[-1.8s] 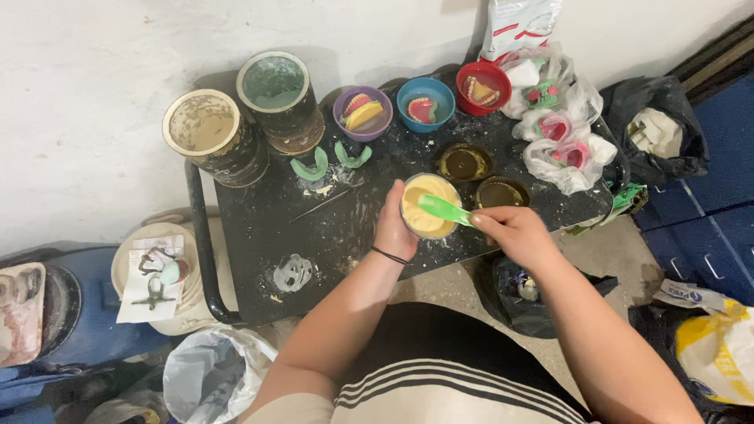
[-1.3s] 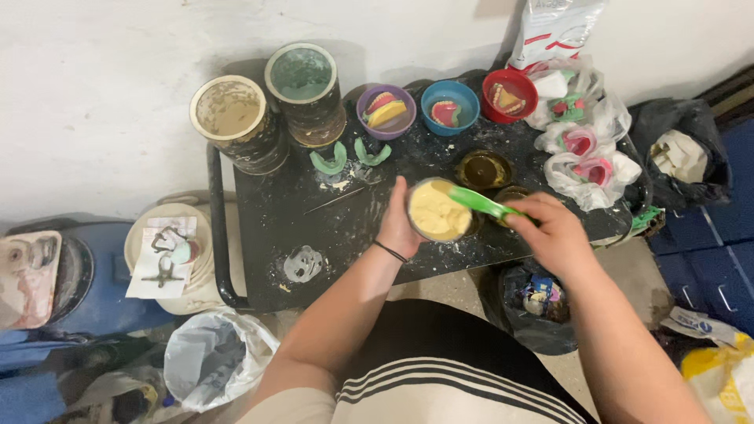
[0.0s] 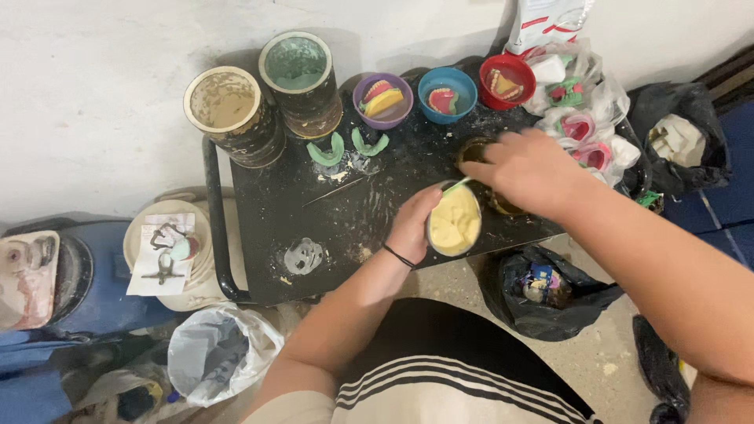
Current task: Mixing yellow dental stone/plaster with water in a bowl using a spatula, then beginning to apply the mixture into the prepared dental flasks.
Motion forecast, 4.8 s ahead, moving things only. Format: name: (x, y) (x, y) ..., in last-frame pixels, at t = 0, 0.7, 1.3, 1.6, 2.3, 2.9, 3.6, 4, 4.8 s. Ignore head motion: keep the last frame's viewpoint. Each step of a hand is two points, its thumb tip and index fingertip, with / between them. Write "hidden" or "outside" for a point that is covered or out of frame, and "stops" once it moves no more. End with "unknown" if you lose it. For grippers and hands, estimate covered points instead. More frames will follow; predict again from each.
grey rubber mixing bowl: (454, 219) (433, 197) (436, 200) (427, 192) (443, 197) (340, 195) (336, 209) (391, 212) (418, 203)
green plastic spatula: (464, 181) hidden hidden (463, 200) (477, 205) (460, 202) (446, 199) (411, 204) (434, 182)
left hand: (445, 191)/(448, 185) (406, 177)/(418, 165) (411, 173)/(429, 175) (396, 169)/(415, 170) (413, 173)/(433, 173) (295, 184)/(325, 172) (294, 201)/(321, 188) (364, 191)/(383, 179) (399, 187)/(406, 169)
right hand: (487, 171)/(472, 168) (469, 210)/(472, 221) (467, 208)/(475, 219) (484, 194)/(479, 193) (492, 211)/(490, 211) (464, 237)/(471, 198) (452, 211)/(458, 208) (443, 198)/(429, 194) (458, 176)/(452, 176)

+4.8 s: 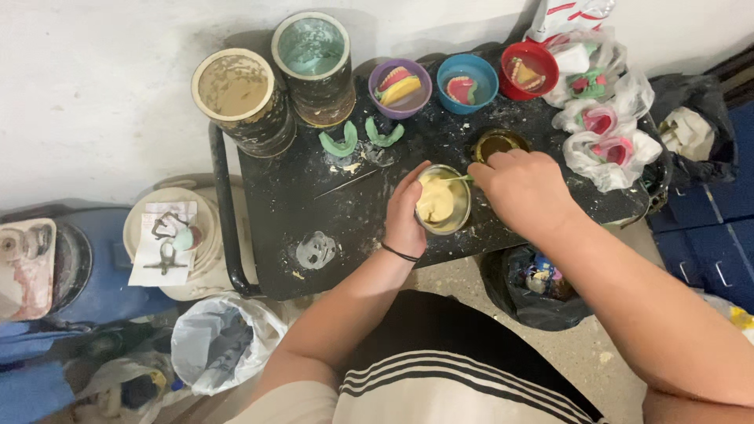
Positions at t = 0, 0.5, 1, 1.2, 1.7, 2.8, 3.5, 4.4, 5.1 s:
grey rubber mixing bowl: (441, 199) (428, 188) (388, 187) (394, 188) (430, 199) (388, 181) (438, 198) (443, 201) (388, 187)
green plastic spatula: (462, 178) (447, 218) (474, 210) (472, 215) (461, 199) (473, 217) (456, 199) (464, 209) (473, 219)
left hand: (422, 182)/(428, 163) (394, 170)/(408, 155) (347, 178)/(375, 171) (353, 179)/(381, 173) (403, 175)/(423, 166) (348, 177)/(378, 171) (414, 183)/(427, 164) (441, 196)/(438, 165) (361, 173)/(371, 162)
right hand: (489, 172)/(481, 172) (457, 225)/(453, 234) (484, 220)/(484, 219) (486, 227)/(481, 211) (486, 204)/(470, 190) (491, 226)/(481, 215) (485, 215)/(469, 201) (472, 227)/(472, 216) (481, 227)/(472, 212)

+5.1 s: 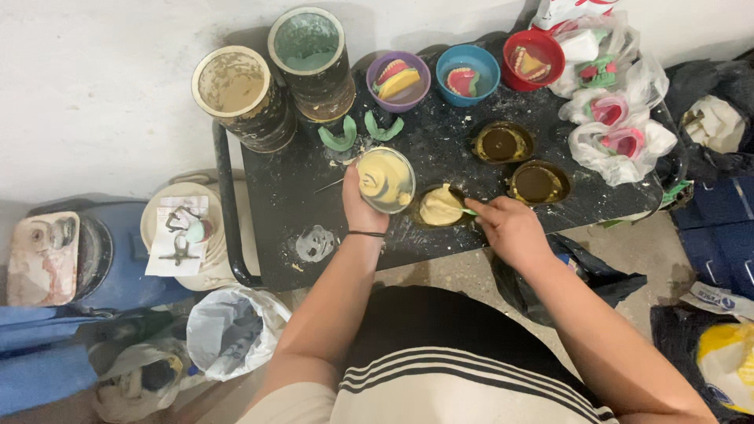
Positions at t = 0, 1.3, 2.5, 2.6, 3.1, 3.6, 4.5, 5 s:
grey rubber mixing bowl: (384, 180) (427, 189) (370, 190) (369, 192) (391, 190) (391, 195) (369, 195) (373, 202)
green plastic spatula: (469, 212) (456, 199) (477, 176) stops
left hand: (356, 166)/(367, 156) (407, 164)/(418, 162) (332, 180)/(359, 174) (328, 182)/(356, 174) (356, 175)/(381, 168) (353, 184)/(379, 181) (335, 187)/(362, 182) (340, 195)/(366, 188)
right hand: (477, 221)/(468, 205) (464, 206)/(462, 205) (465, 195)/(463, 150) (463, 197)/(459, 151) (450, 208)/(434, 147) (457, 218)/(432, 202) (469, 224)/(469, 216) (466, 208)/(470, 162)

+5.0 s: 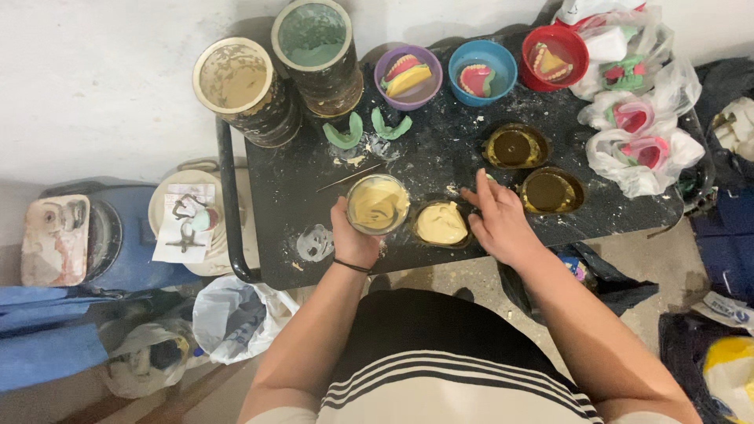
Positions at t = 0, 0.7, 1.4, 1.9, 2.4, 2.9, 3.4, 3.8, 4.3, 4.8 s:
grey rubber mixing bowl: (377, 204) (394, 200) (377, 200) (383, 201) (380, 203) (381, 202) (379, 202) (389, 208) (406, 210) (435, 223)
green plastic spatula: (482, 202) (482, 202) (500, 213) (489, 222) (482, 229) (478, 231) (484, 233) (495, 224) (501, 197) (416, 235)
brass dental flask: (442, 223) (429, 230) (443, 224) (443, 224) (443, 224) (443, 224) (443, 224) (446, 220) (454, 204) hidden
left hand: (343, 196)/(370, 189) (356, 183)/(382, 171) (337, 192)/(366, 181) (345, 194)/(370, 184) (340, 195)/(369, 186) (340, 193)/(367, 183) (339, 195)/(365, 184) (354, 201)/(380, 189) (372, 199)/(398, 189) (407, 187)/(436, 177)
right hand: (472, 216)/(479, 169) (437, 243)/(425, 192) (508, 236)/(515, 213) (498, 231)/(501, 220) (492, 234)/(495, 225) (487, 234)/(488, 225) (493, 236)/(493, 226) (496, 232)/(498, 228) (503, 208)/(508, 203) (448, 202)/(435, 200)

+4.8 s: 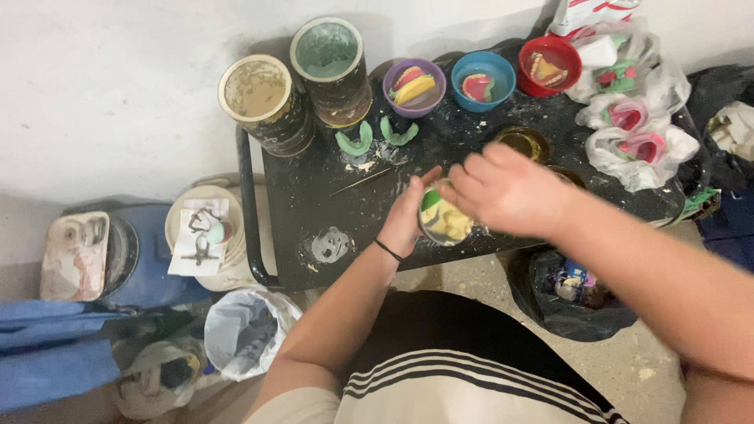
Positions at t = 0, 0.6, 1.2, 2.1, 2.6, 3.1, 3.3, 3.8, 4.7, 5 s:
grey rubber mixing bowl: (445, 214) (462, 196) (446, 183) (469, 201) (484, 204) (466, 185) (477, 183) (470, 188) (466, 180) (467, 178)
green plastic spatula: (434, 198) (481, 168) (529, 195) (477, 178) (501, 173) (490, 198) (484, 190) (481, 190) (467, 191) (468, 192)
left hand: (418, 179)/(444, 173) (445, 199)/(450, 159) (418, 177)/(427, 155) (455, 172)/(471, 160) (464, 189)/(478, 167) (448, 179)/(456, 132) (450, 177)/(471, 141) (448, 170)/(464, 150) (450, 163)/(454, 143) (451, 164)/(455, 142)
right hand: (457, 189)/(445, 188) (520, 169)/(500, 160) (551, 209)/(540, 191) (505, 173)/(487, 167) (527, 174)/(512, 166) (526, 214)/(510, 196) (515, 217)/(502, 199) (514, 218)/(501, 197) (498, 221)/(485, 202) (504, 220)/(491, 199)

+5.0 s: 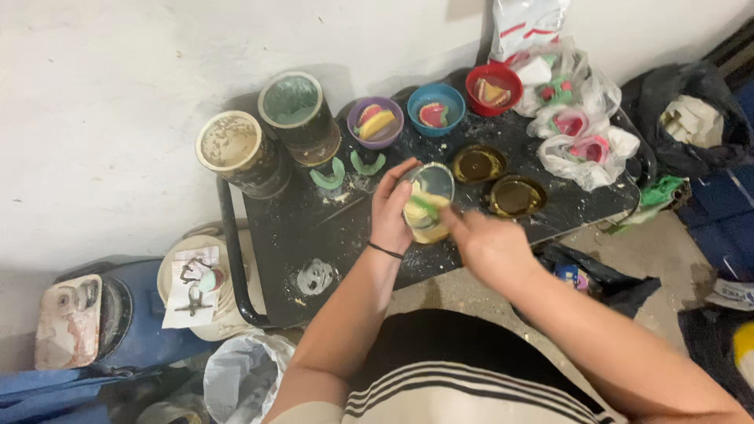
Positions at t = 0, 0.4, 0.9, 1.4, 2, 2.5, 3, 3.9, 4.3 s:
grey rubber mixing bowl: (428, 196) (427, 196) (417, 199) (372, 196) (369, 221) (371, 223) (377, 221) (409, 216) (409, 214)
green plastic spatula: (429, 207) (443, 209) (431, 228) (451, 217) (447, 220) (445, 219) (458, 214) (435, 217) (452, 220)
left hand: (411, 184)/(413, 164) (415, 184)/(414, 164) (402, 193)/(406, 169) (342, 188)/(351, 182) (336, 213)/(347, 201) (340, 215)/(350, 203) (346, 212)/(356, 201) (379, 199)/(392, 192) (390, 198)/(396, 192)
right hand: (465, 229)/(450, 211) (467, 219)/(456, 206) (431, 238)/(431, 228) (461, 227)/(453, 215) (467, 220)/(457, 215) (464, 222)/(458, 217) (477, 218)/(472, 212) (458, 224)/(438, 212) (469, 227)/(460, 215)

